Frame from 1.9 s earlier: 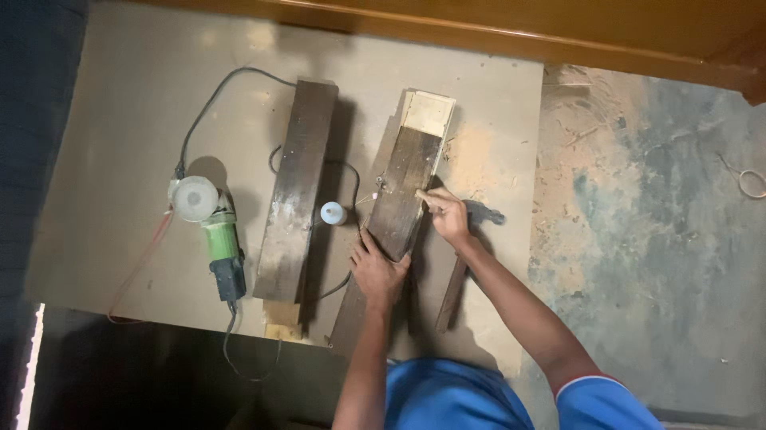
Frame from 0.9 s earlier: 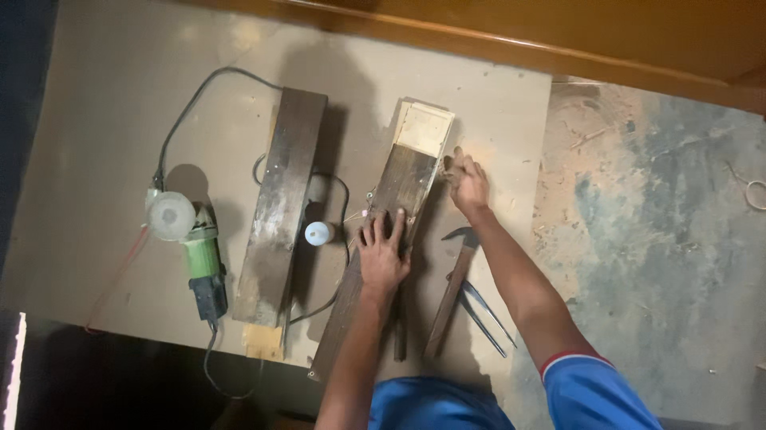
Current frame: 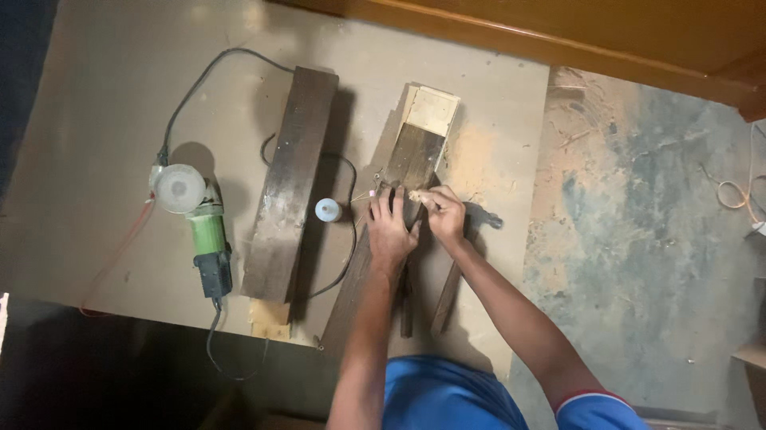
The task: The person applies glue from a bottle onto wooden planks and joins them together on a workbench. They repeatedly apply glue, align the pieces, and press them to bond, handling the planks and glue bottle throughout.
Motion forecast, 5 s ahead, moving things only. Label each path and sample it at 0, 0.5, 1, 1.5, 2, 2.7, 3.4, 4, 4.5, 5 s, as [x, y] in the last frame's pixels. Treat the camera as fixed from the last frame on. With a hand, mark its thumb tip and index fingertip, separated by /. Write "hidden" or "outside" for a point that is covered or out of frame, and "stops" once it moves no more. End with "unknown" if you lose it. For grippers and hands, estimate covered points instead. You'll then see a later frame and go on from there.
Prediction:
left hand: [418, 225]/[401, 187] [420, 224]/[413, 191] [421, 227]/[418, 194] [418, 230]/[420, 193] [416, 230]/[422, 194] [419, 224]/[416, 190] [417, 230]/[415, 191] [417, 226]/[423, 189] [419, 234]/[430, 191] [337, 225]/[310, 208]
right hand: [422, 195]/[417, 195] [438, 216]/[431, 198] [466, 295]/[464, 276] [456, 305]/[467, 293] [456, 310]/[464, 290] [453, 310]/[461, 287] [450, 311]/[457, 289] [449, 310]/[455, 288] [449, 315]/[456, 290] [461, 330]/[464, 314]

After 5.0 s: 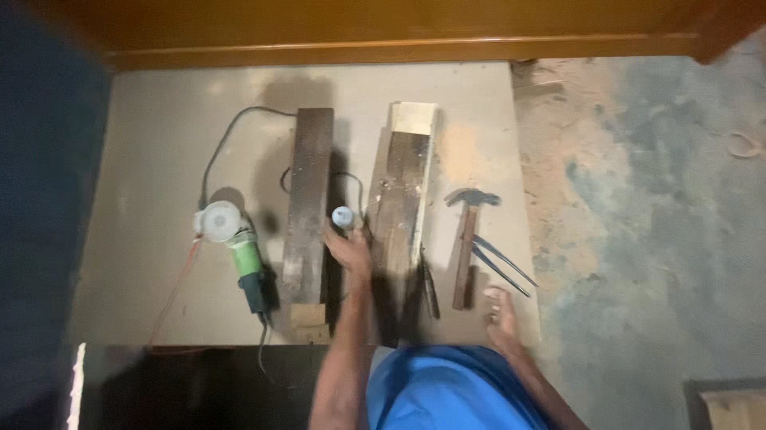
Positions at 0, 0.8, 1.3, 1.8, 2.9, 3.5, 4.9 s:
small white glue bottle: [342, 217] [423, 242] [446, 202] [442, 203] [448, 209] [445, 204] [444, 198]
left hand: [354, 228]/[328, 218] [430, 253]/[418, 228] [381, 325]/[364, 313] [377, 324]/[376, 317] [381, 325]/[377, 323] stops
right hand: [486, 302]/[486, 288] [425, 260]/[433, 230] [440, 214]/[466, 196] [439, 216]/[455, 198] [456, 208]/[459, 200] [454, 204]/[453, 201] [450, 193]/[459, 189]

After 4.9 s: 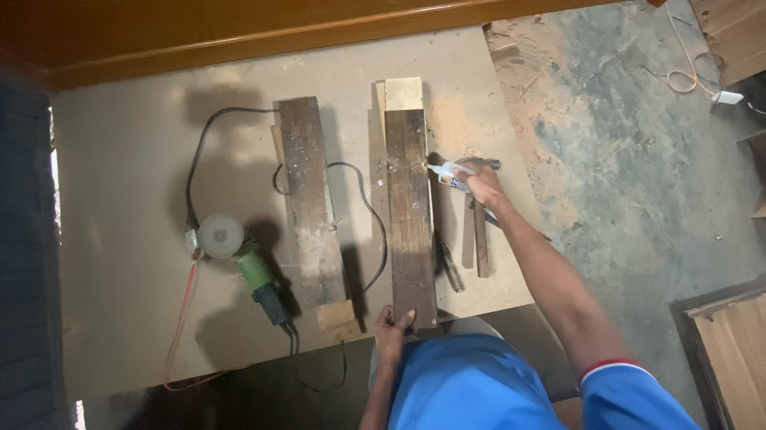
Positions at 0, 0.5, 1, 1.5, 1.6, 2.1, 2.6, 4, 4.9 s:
small white glue bottle: [452, 174] [455, 174] [457, 169] [457, 168] [458, 167] [458, 163] [458, 161] [494, 204] [449, 204]
dark brown wooden plank: [410, 217] [412, 216] [411, 217] [412, 216] [413, 215] [412, 215] [412, 216] [395, 208] [302, 224]
left hand: [413, 312]/[405, 316] [412, 313]/[411, 310] [410, 315]/[409, 307] [415, 315]/[415, 307] [415, 315]/[414, 306] [416, 315]/[417, 307] [417, 315]/[416, 307] [364, 289]/[363, 283] [307, 315]/[290, 314]
right hand: [456, 169]/[461, 164] [456, 173]/[460, 164] [455, 165]/[458, 163] [457, 167]/[458, 162] [457, 167]/[456, 163] [454, 161]/[454, 156] [455, 159]/[457, 154] [489, 208]/[489, 192] [441, 219]/[455, 194]

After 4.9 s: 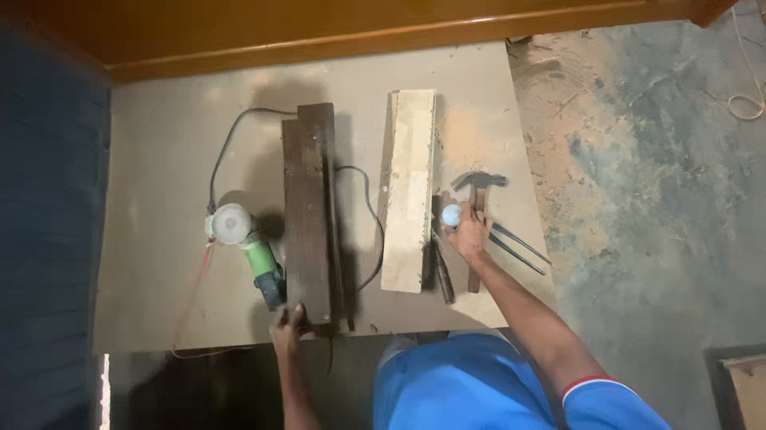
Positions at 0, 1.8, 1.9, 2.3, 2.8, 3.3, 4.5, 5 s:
left hand: [301, 306]/[288, 303] [430, 245]/[404, 221] stops
right hand: [445, 230]/[462, 206] [460, 145]/[455, 138] [454, 132]/[450, 126] [422, 123]/[417, 127] [435, 144]/[417, 125] [425, 146]/[417, 121] [419, 137]/[415, 117] [435, 133]/[435, 113]

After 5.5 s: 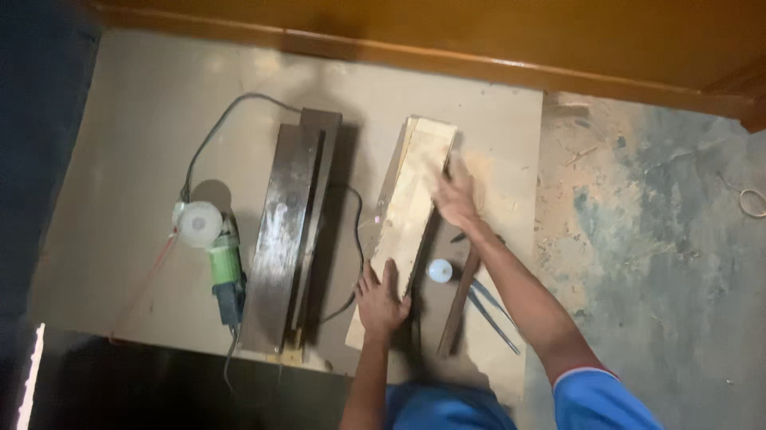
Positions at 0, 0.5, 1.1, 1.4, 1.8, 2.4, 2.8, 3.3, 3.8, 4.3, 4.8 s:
wooden plank with one pale and one dark face: [403, 233] [373, 230] [367, 229] [362, 227] [395, 225] [402, 207] [403, 203] [405, 201] [412, 198] [405, 208] [405, 208]
left hand: [407, 297]/[388, 259] [372, 279]/[378, 263] [360, 299]/[363, 261] [377, 293]/[354, 246] [384, 275]/[375, 240] [390, 233]/[383, 218] [382, 229]/[371, 217] [408, 250]/[365, 223] [419, 260]/[375, 232] stops
right hand: [434, 190]/[428, 158] [488, 300]/[507, 278] [472, 333]/[487, 308] [479, 350]/[502, 330] [507, 303]/[523, 281] [461, 195]/[464, 173] [457, 192]/[462, 192] [458, 190]/[465, 169] [452, 189]/[459, 190] [388, 214]/[393, 214] [398, 215]/[394, 213]

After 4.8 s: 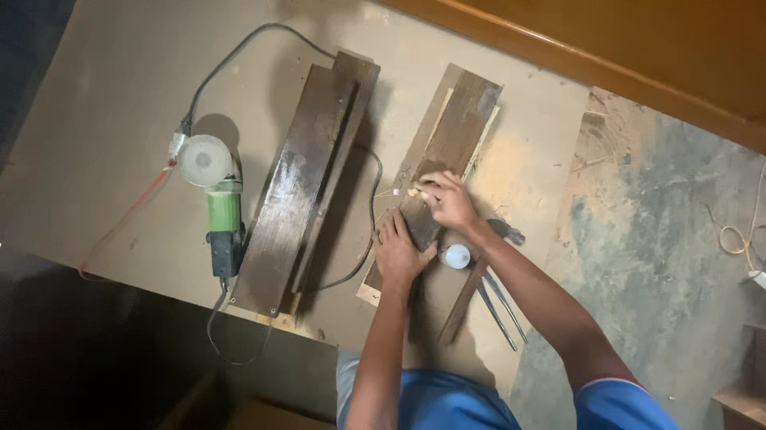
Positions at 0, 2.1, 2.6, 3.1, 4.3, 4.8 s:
small white glue bottle: [456, 256] [456, 256] [456, 256] [456, 256] [381, 188] [382, 186]
left hand: [437, 245]/[396, 208] [374, 206]/[384, 189] [405, 220]/[382, 194] [409, 230]/[373, 208] [377, 205]/[375, 180] [374, 199]/[380, 176]
right hand: [421, 195]/[417, 192] [476, 411]/[482, 412] [533, 387]/[530, 386] [459, 288]/[484, 257] [378, 269]/[422, 234] [380, 262]/[424, 236]

